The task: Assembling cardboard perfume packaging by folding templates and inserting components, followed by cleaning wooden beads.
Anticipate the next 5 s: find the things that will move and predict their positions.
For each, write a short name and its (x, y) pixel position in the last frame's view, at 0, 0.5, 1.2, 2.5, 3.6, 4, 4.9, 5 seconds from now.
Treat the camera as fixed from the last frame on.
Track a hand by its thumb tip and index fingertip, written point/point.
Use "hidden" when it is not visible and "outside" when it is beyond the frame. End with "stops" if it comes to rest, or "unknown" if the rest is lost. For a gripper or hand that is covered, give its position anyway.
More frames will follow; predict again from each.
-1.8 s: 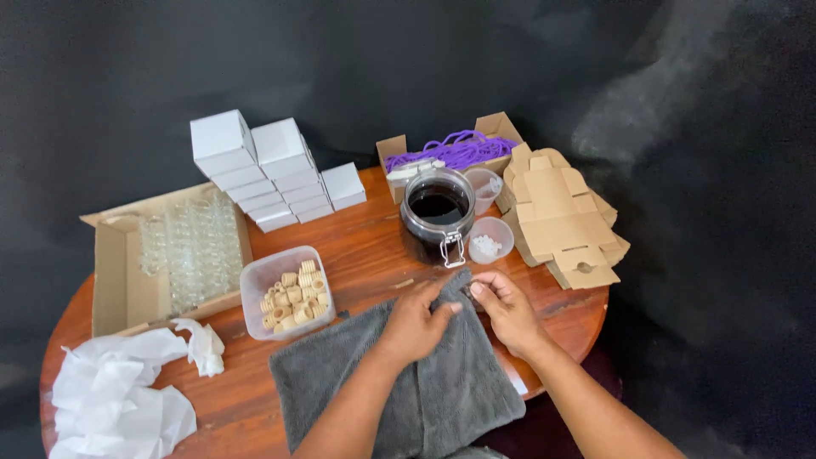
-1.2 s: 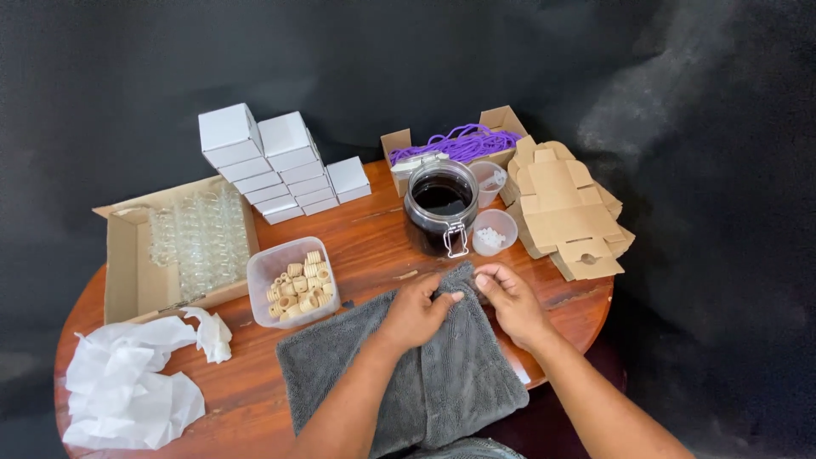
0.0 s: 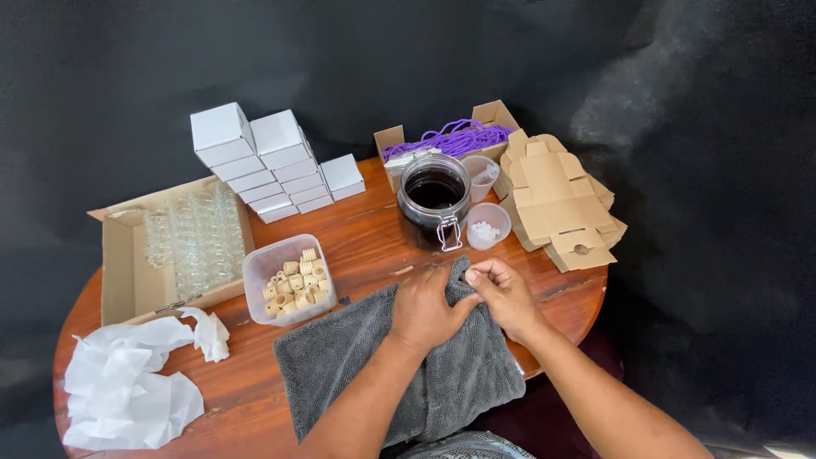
left hand: (480, 299)/(452, 275) (464, 303)/(455, 256) (464, 294)/(456, 268) (466, 297)/(462, 267) (464, 302)/(465, 265) (455, 286)/(452, 259) (466, 295)/(453, 260) (476, 298)/(451, 266)

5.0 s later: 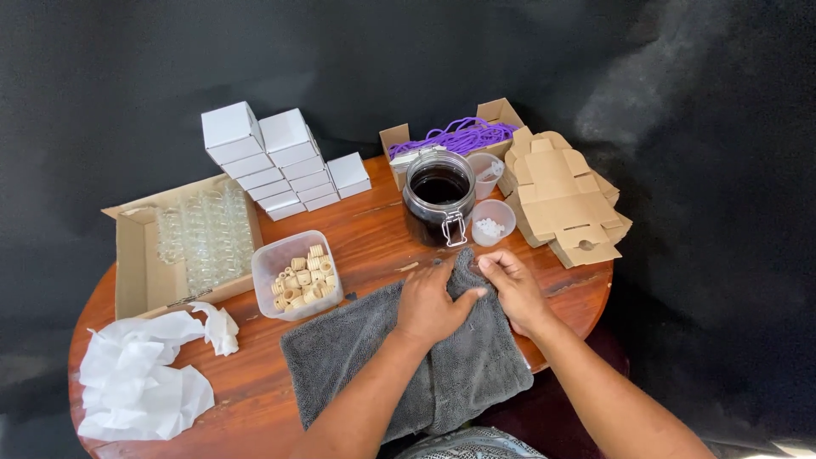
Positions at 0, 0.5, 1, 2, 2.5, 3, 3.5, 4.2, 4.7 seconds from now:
left hand: (481, 294)/(456, 262) (481, 293)/(461, 260) (478, 290)/(465, 250) (459, 281)/(451, 280) (461, 279)/(456, 275) (479, 290)/(466, 251) (479, 293)/(456, 256) (460, 294)/(454, 274) (469, 295)/(454, 267)
right hand: (482, 258)/(476, 258) (482, 258)/(477, 260) (492, 254)/(485, 257) (486, 256)/(483, 262) (479, 260)/(474, 261) (483, 256)/(479, 258) (476, 261)/(475, 262) (481, 264)/(477, 267) (470, 270)/(466, 264)

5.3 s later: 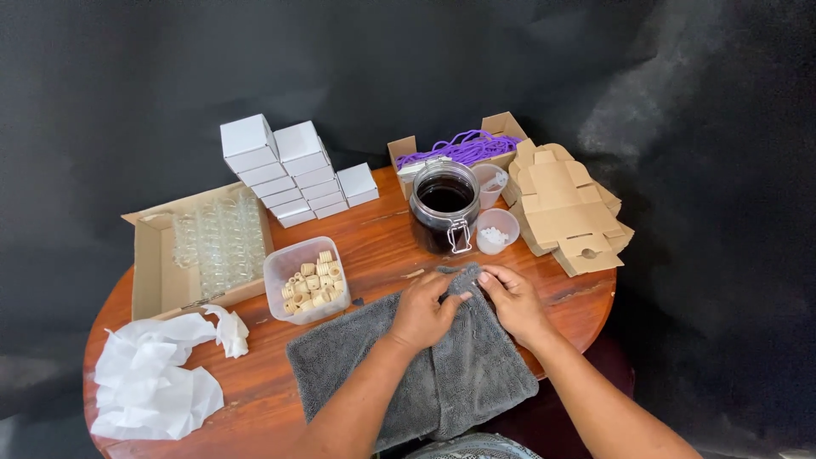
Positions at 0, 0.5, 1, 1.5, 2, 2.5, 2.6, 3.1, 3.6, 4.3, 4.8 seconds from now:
left hand: (465, 294)/(466, 275) (482, 296)/(463, 271) (482, 301)/(462, 268) (483, 299)/(458, 262) (471, 294)/(457, 277) (467, 287)/(449, 297) (469, 288)/(446, 296) (476, 290)/(454, 291) (478, 301)/(461, 281) (486, 296)/(460, 279) (482, 295)/(466, 278)

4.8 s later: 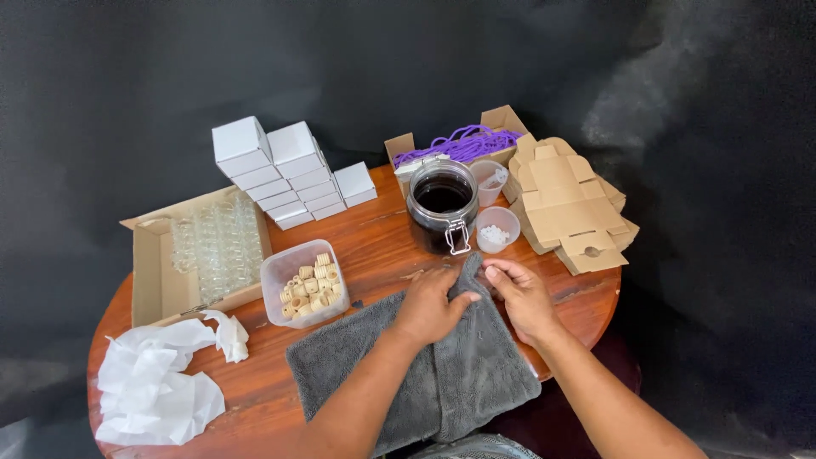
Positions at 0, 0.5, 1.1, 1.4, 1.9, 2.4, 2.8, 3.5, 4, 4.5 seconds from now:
grey towel: (414, 366) (413, 367) (406, 379) (401, 390) (335, 381) (341, 382) (350, 372) (326, 369) (333, 372) (333, 372)
plastic tub of wooden beads: (306, 284) (306, 284) (306, 284) (306, 284) (306, 284) (306, 284) (306, 284) (295, 264) (297, 265) (295, 271)
left hand: (481, 296)/(465, 279) (479, 294)/(456, 293) (432, 325)/(429, 314) (329, 369)/(324, 338) (196, 334)/(171, 330) (385, 380)/(396, 354) (420, 418)/(372, 351) (341, 397)/(350, 364) (319, 295)/(305, 280) (328, 298)/(319, 295)

